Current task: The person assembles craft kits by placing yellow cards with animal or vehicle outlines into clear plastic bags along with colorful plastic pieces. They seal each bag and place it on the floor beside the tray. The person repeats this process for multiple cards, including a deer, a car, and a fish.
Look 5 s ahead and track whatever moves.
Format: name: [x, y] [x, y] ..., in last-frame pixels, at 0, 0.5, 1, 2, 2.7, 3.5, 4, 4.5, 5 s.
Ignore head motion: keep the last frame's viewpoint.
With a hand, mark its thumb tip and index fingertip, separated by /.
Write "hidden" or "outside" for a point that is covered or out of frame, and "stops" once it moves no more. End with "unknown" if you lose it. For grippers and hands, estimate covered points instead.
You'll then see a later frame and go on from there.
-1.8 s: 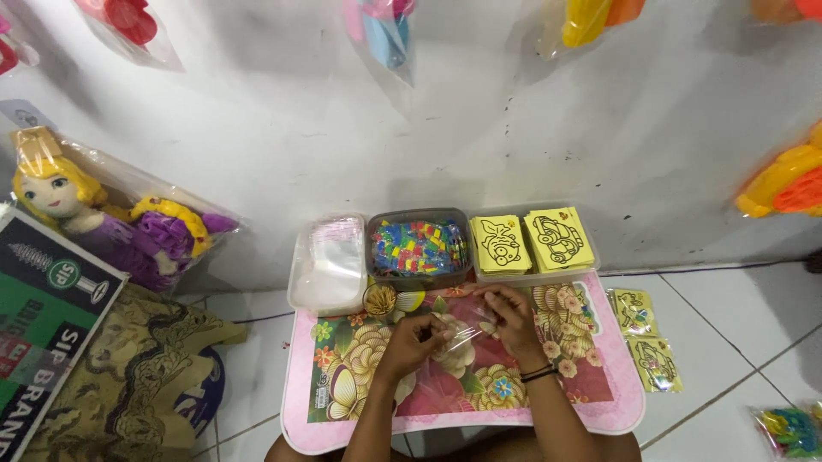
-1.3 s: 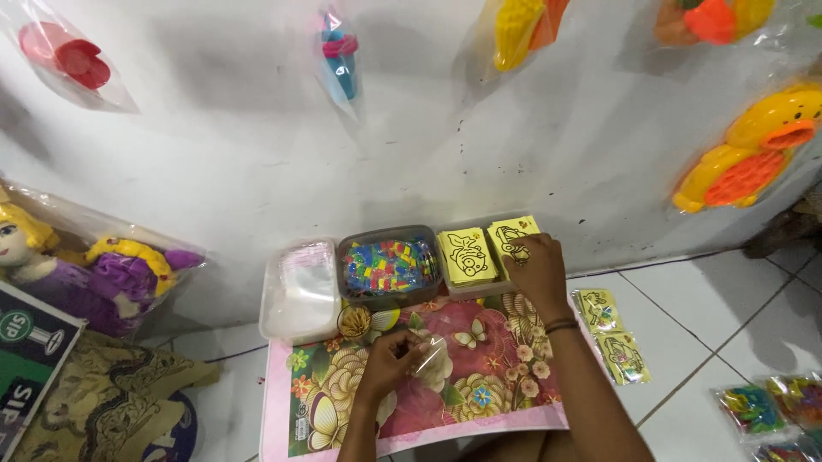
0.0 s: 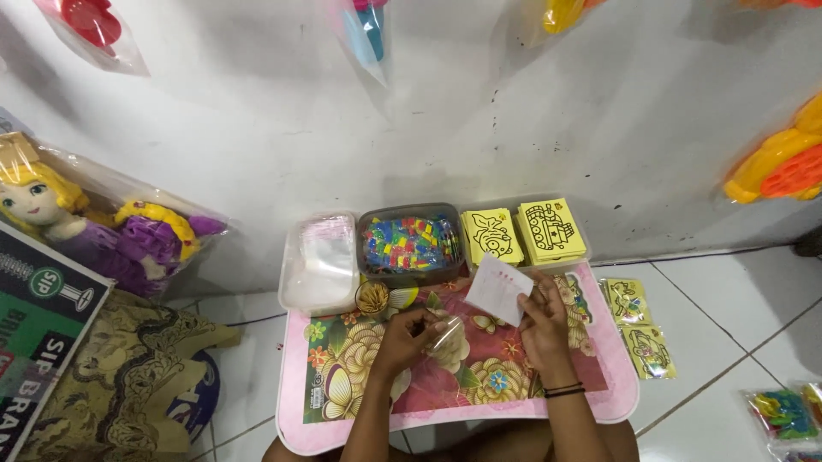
clear plastic bag: [443, 346] [445, 352] [444, 364] [447, 358] [447, 360] [447, 363] [446, 361] [437, 318] [426, 331]
yellow card with car outline: [498, 289] [493, 299] [487, 305] [483, 315] [484, 317] [474, 329] [476, 337] [495, 310] [474, 326]
left hand: [444, 327]/[440, 331] [443, 326]/[442, 334] [445, 328]/[446, 341] [445, 325]/[446, 344] [444, 330]/[451, 329] [443, 332]/[449, 338] [441, 330]/[452, 330] [405, 334]/[403, 297] [414, 322]/[421, 314]
right hand: [520, 296]/[533, 271] [516, 300]/[531, 275] [515, 300]/[525, 278] [506, 303]/[509, 282] [505, 302]/[507, 281] [491, 314]/[490, 290] [487, 334]/[484, 325] [517, 324]/[510, 315] [500, 338]/[486, 327]

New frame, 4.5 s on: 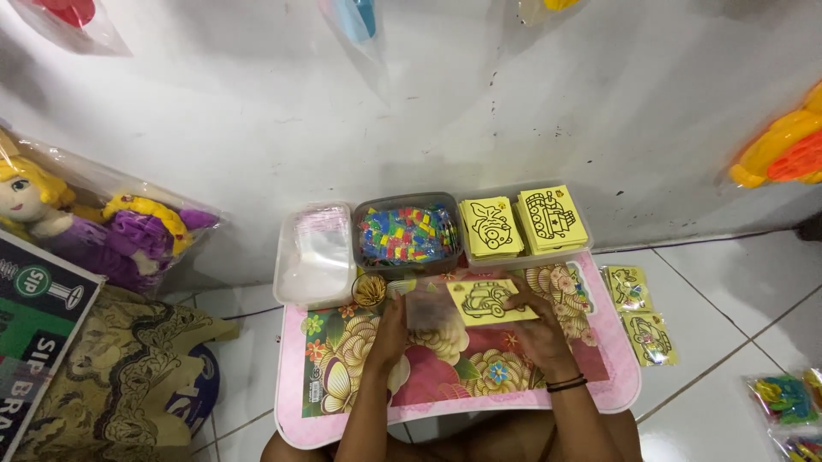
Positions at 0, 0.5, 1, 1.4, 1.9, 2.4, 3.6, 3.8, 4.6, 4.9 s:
clear plastic bag: [434, 309] [423, 323] [441, 317] [450, 317] [454, 314] [454, 323] [456, 304] [455, 305] [453, 299] [445, 301]
yellow card with car outline: [492, 302] [472, 317] [479, 303] [466, 311] [453, 313] [445, 323] [445, 304] [443, 305] [440, 300] [432, 304]
left hand: [402, 326]/[399, 289] [411, 314]/[417, 306] [420, 309]/[433, 315] [435, 316]/[437, 300] [433, 315]/[433, 299] [434, 321]/[435, 305] [426, 311]/[433, 304] [426, 312]/[435, 307] [424, 311]/[432, 302] [417, 311]/[426, 315]
right hand: [515, 316]/[507, 307] [498, 329]/[484, 318] [493, 304]/[516, 273] [490, 301]/[497, 291] [489, 307]/[486, 304] [476, 324]/[479, 324] [493, 305]/[496, 314] [485, 307]/[478, 293] [500, 298]/[488, 303] [521, 286]/[504, 287]

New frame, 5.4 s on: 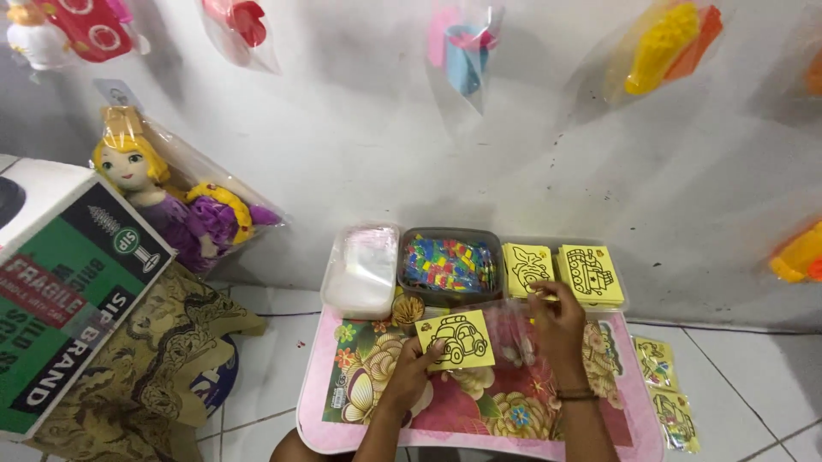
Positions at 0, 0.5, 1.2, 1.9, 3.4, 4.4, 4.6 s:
clear plastic bag: [469, 338] [463, 342] [465, 342] [468, 341] [487, 361] stops
yellow card with car outline: [455, 340] [452, 342] [453, 343] [454, 341] [478, 360] stops
small multicolored packet of craft pieces: hidden hidden [457, 253] [539, 333] [482, 352] [477, 352] [471, 348]
left hand: [442, 344]/[449, 346] [435, 341]/[438, 341] [437, 341]/[441, 340] [437, 342]/[440, 343] [470, 357]/[471, 357] [469, 355]/[467, 354] [474, 360]/[473, 361]
right hand: [530, 300]/[530, 287] [433, 270]/[439, 255] [455, 253]/[454, 244] [548, 346]/[548, 326] [489, 359]/[499, 353] [494, 363]/[491, 350] [484, 361]/[492, 357]

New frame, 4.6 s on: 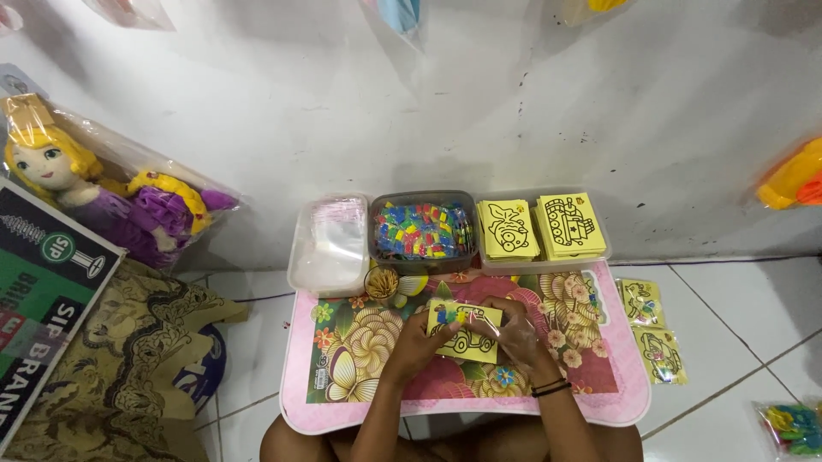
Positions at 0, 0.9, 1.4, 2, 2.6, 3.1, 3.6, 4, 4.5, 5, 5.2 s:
clear plastic bag: [471, 331] [471, 328] [474, 324] [472, 310] [480, 305] [468, 309] [466, 307] [464, 308] stops
yellow card with car outline: [462, 331] [462, 327] [464, 323] [462, 311] [464, 310] [458, 310] [455, 309] stops
small multicolored packet of craft pieces: [452, 316] [453, 312] [453, 312] [449, 302] [445, 301] [441, 300] stops
thin wooden stick: hidden hidden hidden hidden hidden [400, 263] [522, 295] [504, 294] [482, 304] hidden hidden
left hand: [456, 327]/[456, 328] [444, 319]/[449, 315] [446, 320]/[450, 319] [441, 312]/[449, 305] [440, 315]/[447, 310] [437, 307]/[443, 306] [433, 302]/[439, 312] [431, 304]/[438, 311] [445, 315]/[441, 312] stops
right hand: [466, 327]/[475, 322] [489, 319]/[477, 298] [491, 318]/[484, 306] [487, 265]/[488, 250] [374, 287]/[378, 283] [415, 258]/[411, 254] [538, 296]/[542, 291] [494, 305]/[493, 298] [478, 312]/[476, 301] [501, 300]/[481, 306] [509, 311]/[492, 298]

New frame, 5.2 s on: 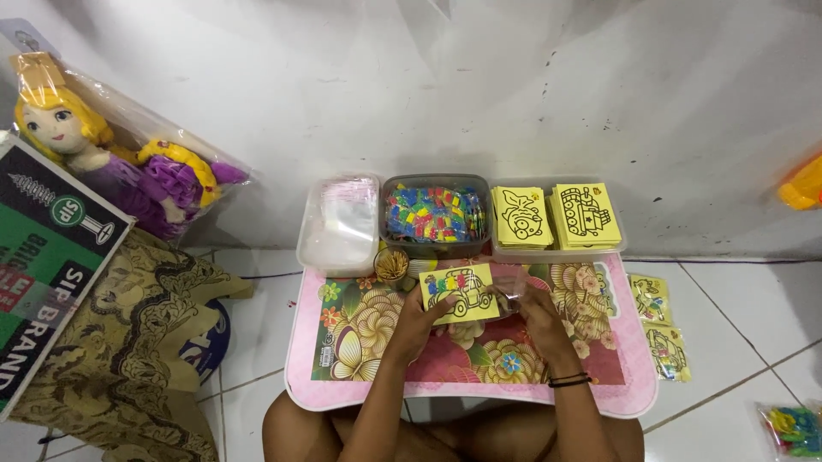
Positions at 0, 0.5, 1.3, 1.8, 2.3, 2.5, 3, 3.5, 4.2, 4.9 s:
clear plastic bag: [467, 294] [466, 293] [470, 292] [490, 300] [487, 318] [486, 317] [487, 327] stops
yellow card with car outline: [459, 294] [458, 293] [459, 293] [487, 307] [487, 328] stops
small multicolored packet of craft pieces: [446, 285] [444, 286] [447, 291] [479, 315] [481, 337] stops
left hand: [450, 298]/[449, 293] [451, 297]/[448, 294] [451, 296]/[449, 291] [450, 296]/[462, 286] [458, 306]/[451, 271] [457, 306]/[455, 274] [452, 300]/[459, 299] [453, 298]/[462, 304] [457, 301]/[464, 312] [454, 300]/[459, 315]
right hand: [519, 300]/[502, 287] [513, 278]/[476, 281] [529, 290]/[532, 271] [517, 290]/[556, 258] [505, 308]/[507, 282] [510, 305]/[509, 289] [510, 303]/[510, 307] [512, 297]/[514, 310] [510, 306]/[507, 313] [509, 305]/[506, 310]

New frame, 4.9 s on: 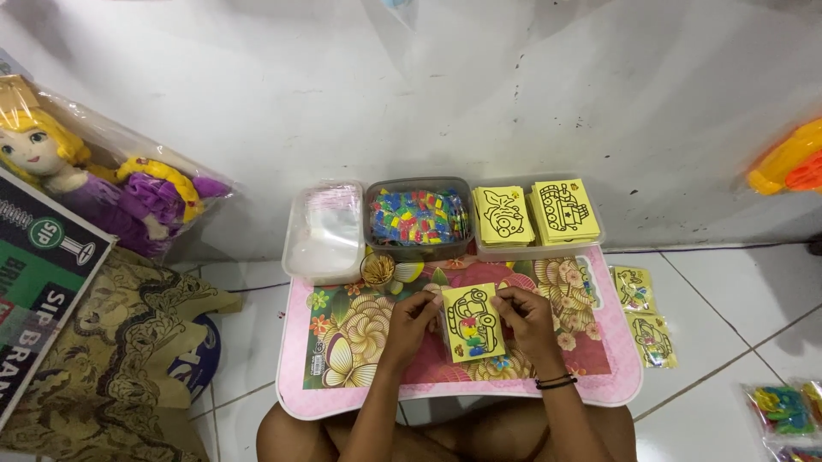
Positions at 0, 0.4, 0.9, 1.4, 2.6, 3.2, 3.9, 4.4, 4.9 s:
clear plastic bag: [473, 322] [475, 310] [471, 309] [469, 305] [475, 301] [476, 298] [479, 297] [482, 293] [552, 298]
yellow card with car outline: [473, 322] [475, 310] [471, 309] [469, 305] [475, 301] [476, 298] [479, 297] [482, 293] [552, 298]
small multicolored packet of craft pieces: [470, 334] [471, 322] [469, 321] [468, 316] [473, 313] [474, 311] [479, 309] [482, 305] [551, 311]
left hand: [439, 298]/[446, 312] [445, 301]/[439, 279] [451, 308]/[451, 293] [440, 300]/[434, 284] [441, 299]/[449, 299] [450, 294]/[448, 302] [449, 297]/[446, 305] [447, 296]/[446, 309] [447, 288]/[450, 296]
right hand: [494, 299]/[491, 304] [500, 292]/[497, 296] [496, 290]/[493, 297] [496, 293]/[491, 305] [498, 296]/[491, 287] [498, 294]/[492, 286] [502, 288]/[498, 282] [507, 290]/[500, 275] [575, 303]/[572, 289]

